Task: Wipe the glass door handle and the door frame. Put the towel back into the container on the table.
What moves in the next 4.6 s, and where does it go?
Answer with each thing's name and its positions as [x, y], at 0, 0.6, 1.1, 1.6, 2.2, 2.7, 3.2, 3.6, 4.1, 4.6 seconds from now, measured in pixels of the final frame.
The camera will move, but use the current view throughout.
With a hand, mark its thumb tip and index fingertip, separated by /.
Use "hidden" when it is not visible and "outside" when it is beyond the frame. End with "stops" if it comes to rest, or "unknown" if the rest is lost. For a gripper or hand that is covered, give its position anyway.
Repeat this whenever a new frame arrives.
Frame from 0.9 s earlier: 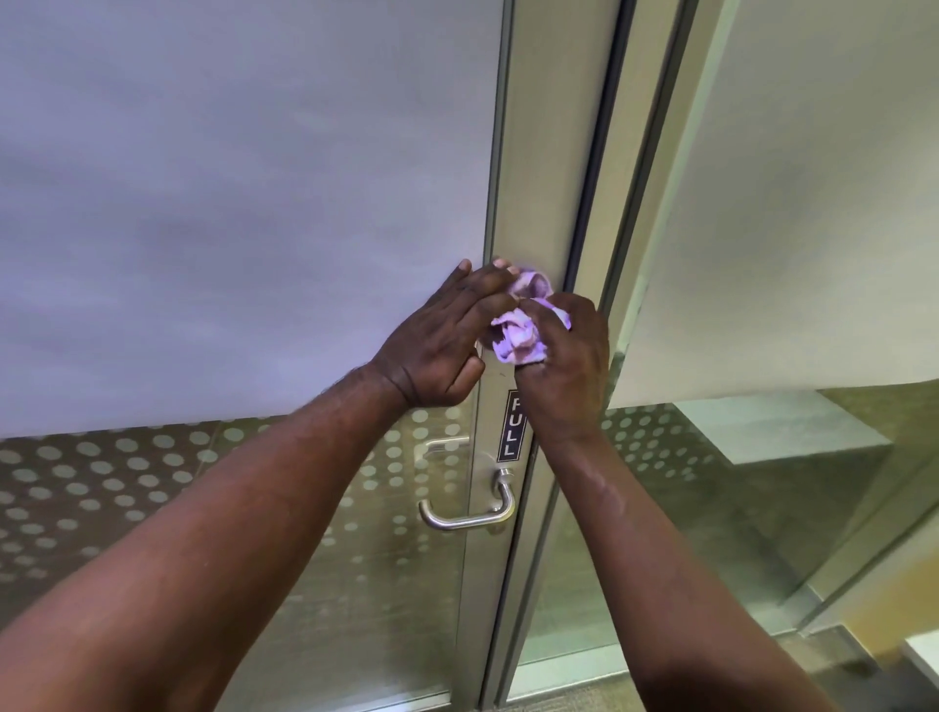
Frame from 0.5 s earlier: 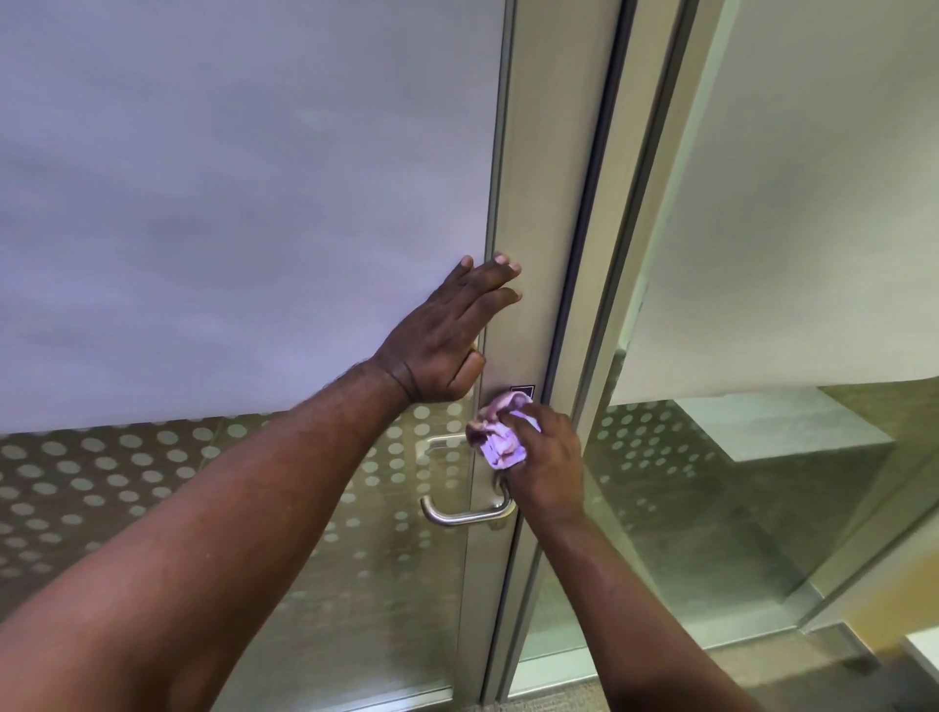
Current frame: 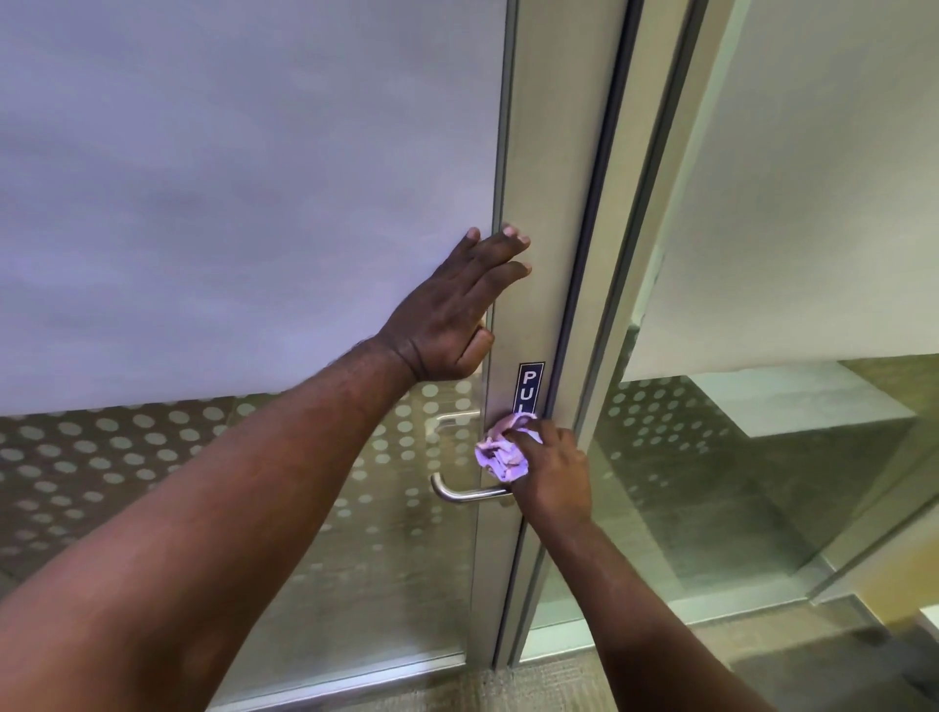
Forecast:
purple and white striped towel: [505, 449] [538, 484] [460, 526] [555, 507] [865, 486] outside outside outside outside outside
left hand: [476, 328]/[517, 272] [477, 327]/[518, 270] [472, 326]/[516, 270] [552, 418]/[553, 388] [855, 548]/[815, 464] outside outside outside outside outside
right hand: [513, 482]/[509, 444] [520, 502]/[512, 493] [452, 550]/[455, 522] [568, 516]/[544, 485] [867, 501]/[830, 468] outside outside outside outside outside

